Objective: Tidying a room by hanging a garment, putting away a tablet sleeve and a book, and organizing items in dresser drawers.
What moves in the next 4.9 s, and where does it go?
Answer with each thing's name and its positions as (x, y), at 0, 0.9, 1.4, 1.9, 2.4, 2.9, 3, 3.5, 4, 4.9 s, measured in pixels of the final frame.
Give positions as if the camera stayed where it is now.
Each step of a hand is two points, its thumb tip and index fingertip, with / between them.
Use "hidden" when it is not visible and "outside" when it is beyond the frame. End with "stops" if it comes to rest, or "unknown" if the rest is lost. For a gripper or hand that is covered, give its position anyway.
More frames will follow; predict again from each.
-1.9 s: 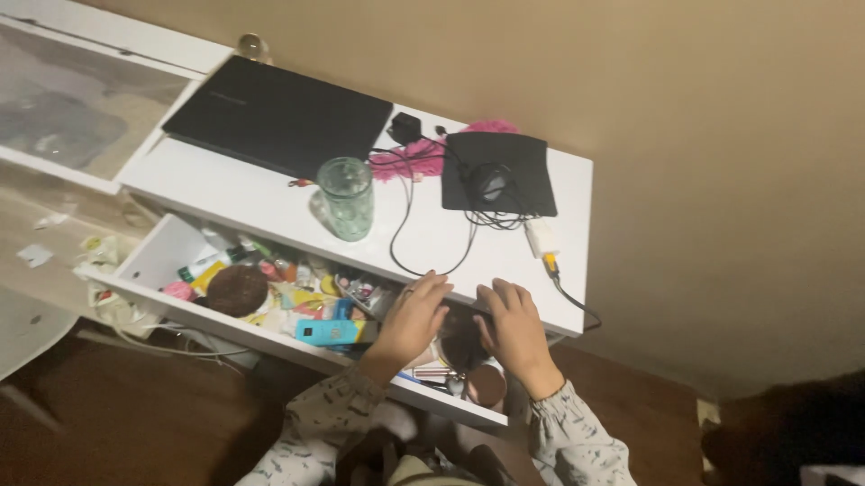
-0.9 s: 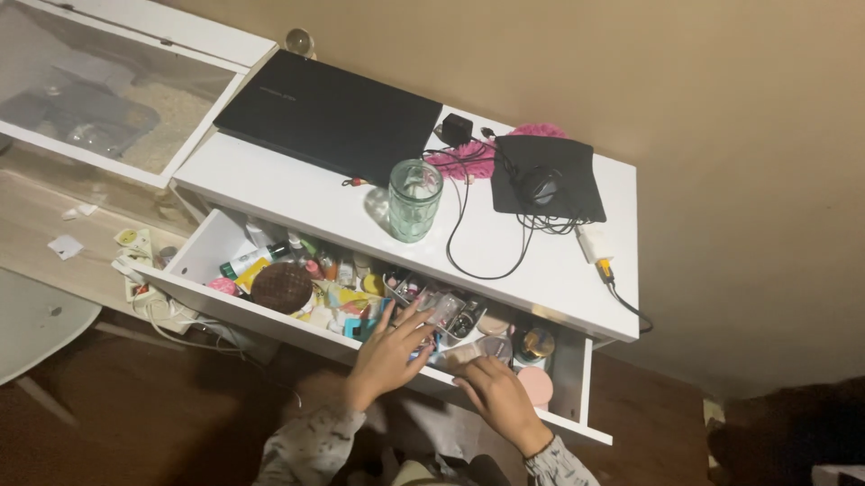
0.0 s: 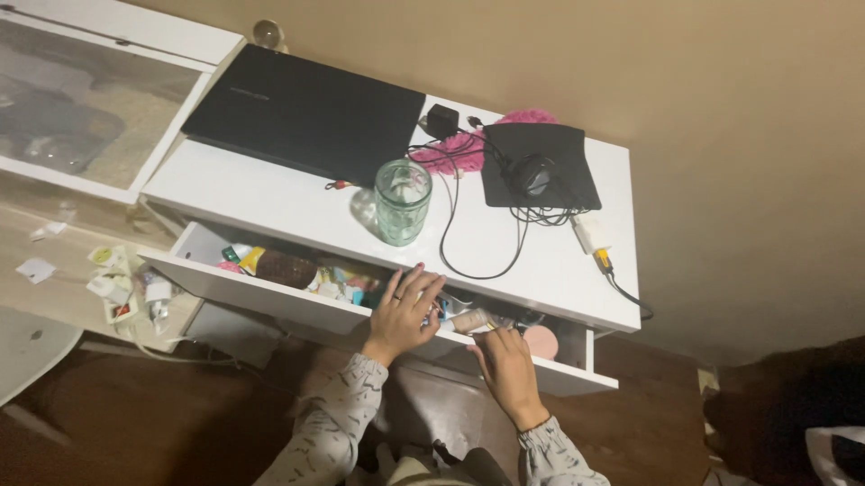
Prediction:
white top dresser drawer: (368, 328) (369, 315) (389, 274) stops
white charger with black cable: (599, 252) (599, 252) (640, 257) (665, 290) outside outside (779, 477) (718, 474) outside outside
left hand: (434, 310)/(441, 275) (443, 305)/(449, 290) (445, 301)/(452, 287) (492, 301)/(497, 283) (689, 377)/(683, 377) (714, 394)/(729, 405) (668, 353)/(685, 363) (582, 341)/(590, 305) (530, 387)/(539, 399) (482, 356)/(482, 307)
right hand: (470, 348)/(484, 343) (509, 362)/(502, 336) (603, 298)/(610, 276) (646, 301)/(646, 282) (709, 372)/(713, 363) (648, 356)/(639, 347) (633, 354)/(618, 347) (616, 413)/(607, 381) (559, 357)/(566, 347) (512, 422)/(512, 410)

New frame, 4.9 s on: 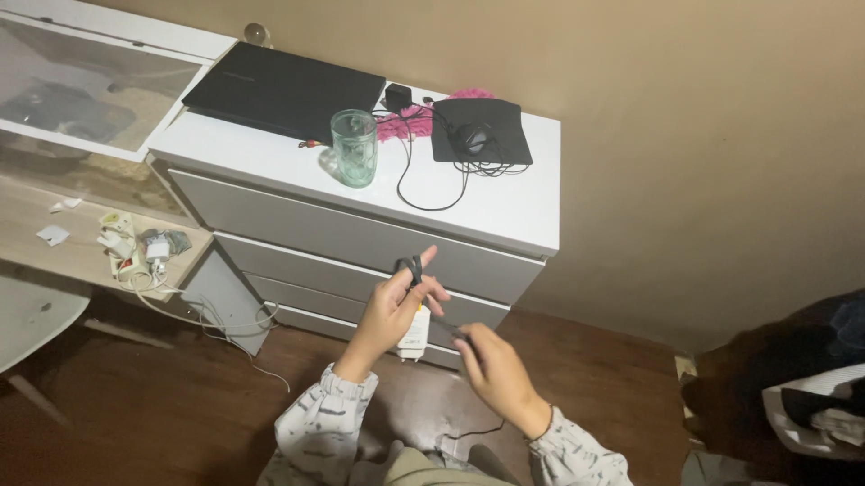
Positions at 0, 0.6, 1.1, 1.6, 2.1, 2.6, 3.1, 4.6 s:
white charger with black cable: (416, 313) (444, 326) (444, 376) (425, 388) (424, 349) (398, 303) (438, 362) (425, 355)
left hand: (428, 282)/(430, 247) (453, 310)/(457, 270) (467, 354)/(490, 338) (453, 367)/(475, 379) (424, 312)/(445, 281) (402, 287)/(400, 248) (452, 346)/(462, 340) (442, 324)/(448, 326)
right hand: (458, 344)/(459, 336) (457, 358)/(459, 348) (490, 326)/(497, 321) (477, 333)/(486, 358) (446, 350)/(442, 329) (452, 353)/(455, 351) (486, 299)/(490, 295) (445, 402)/(463, 399)

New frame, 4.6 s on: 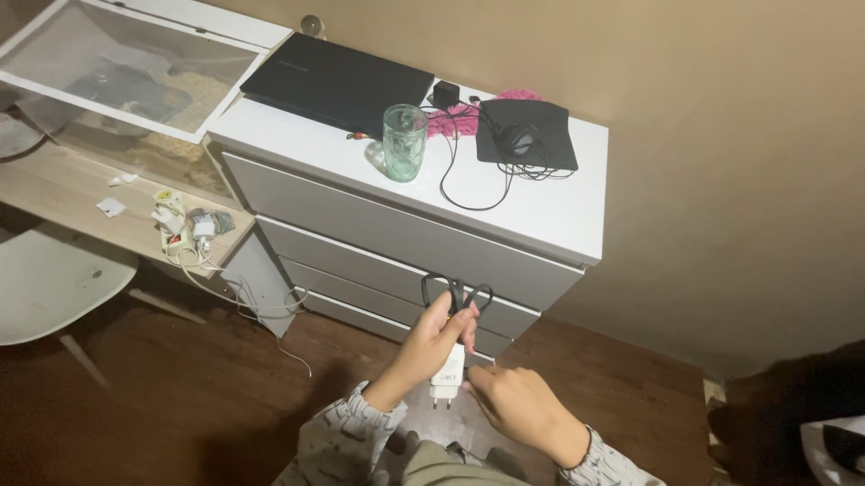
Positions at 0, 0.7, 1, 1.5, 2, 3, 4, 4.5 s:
white charger with black cable: (450, 343) (471, 319) (463, 358) (466, 373) (454, 342) (458, 349) (477, 342) (487, 326)
left hand: (469, 314)/(475, 317) (482, 327)/(479, 330) (478, 331)/(487, 338) (488, 359)/(490, 357) (458, 306)/(466, 318) (461, 313)/(468, 321) (490, 321)/(485, 316) (482, 318)/(484, 304)
right hand: (467, 391)/(485, 390) (474, 378)/(486, 369) (498, 341)/(508, 331) (492, 302)/(494, 299) (496, 332)/(478, 304) (488, 340)/(477, 324) (526, 300)/(511, 303) (557, 299)/(543, 301)

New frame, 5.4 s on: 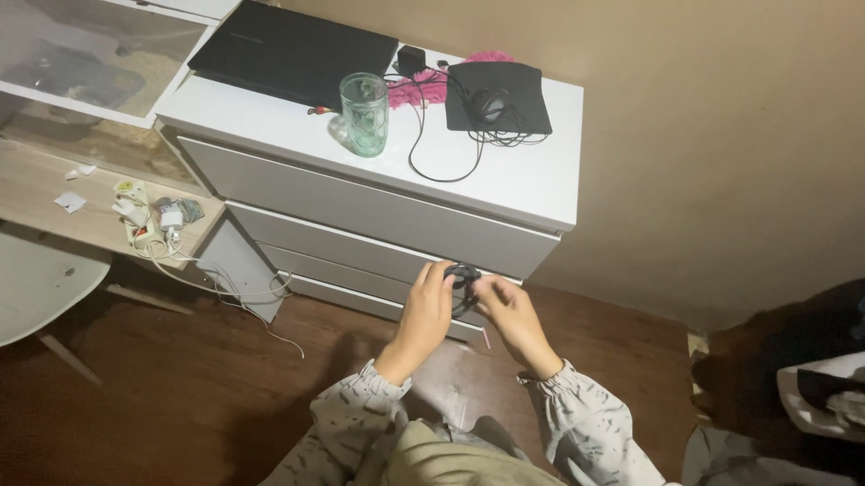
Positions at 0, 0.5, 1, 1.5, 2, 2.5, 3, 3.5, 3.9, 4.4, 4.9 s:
white charger with black cable: (461, 292) (459, 295) (457, 307) (459, 301) (446, 296) (446, 308) (438, 328) (440, 339) (443, 328) (441, 310) (436, 316)
left hand: (448, 278)/(453, 264) (449, 283)/(454, 274) (455, 288)/(459, 288) (450, 287)/(455, 287) (440, 288)/(437, 285) (448, 286)/(447, 285) (428, 284)/(432, 282) (432, 288)/(436, 288) (450, 318)/(441, 305) (451, 307)/(447, 296) (446, 323)/(440, 308)
right hand: (480, 286)/(470, 288) (475, 291)/(485, 276) (486, 289)/(490, 278) (459, 301)/(478, 287) (463, 298)/(474, 302) (469, 301)/(470, 304) (460, 294)/(457, 305) (458, 304)/(449, 310) (464, 301)/(450, 307) (462, 311)/(457, 303) (451, 321)/(448, 320)

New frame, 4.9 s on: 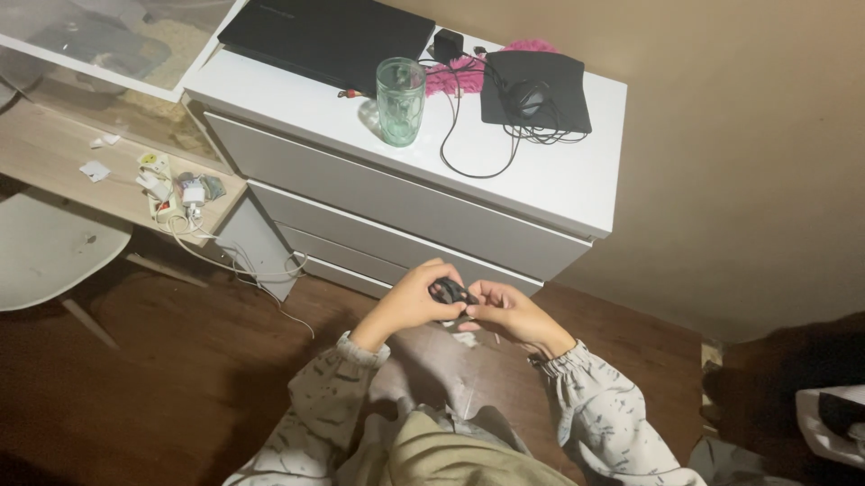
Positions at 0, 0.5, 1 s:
left hand: (462, 309)/(457, 293) (457, 283)/(447, 278) (449, 275)/(444, 268)
right hand: (468, 308)/(465, 307) (465, 287)/(474, 280) (478, 283)/(469, 272)

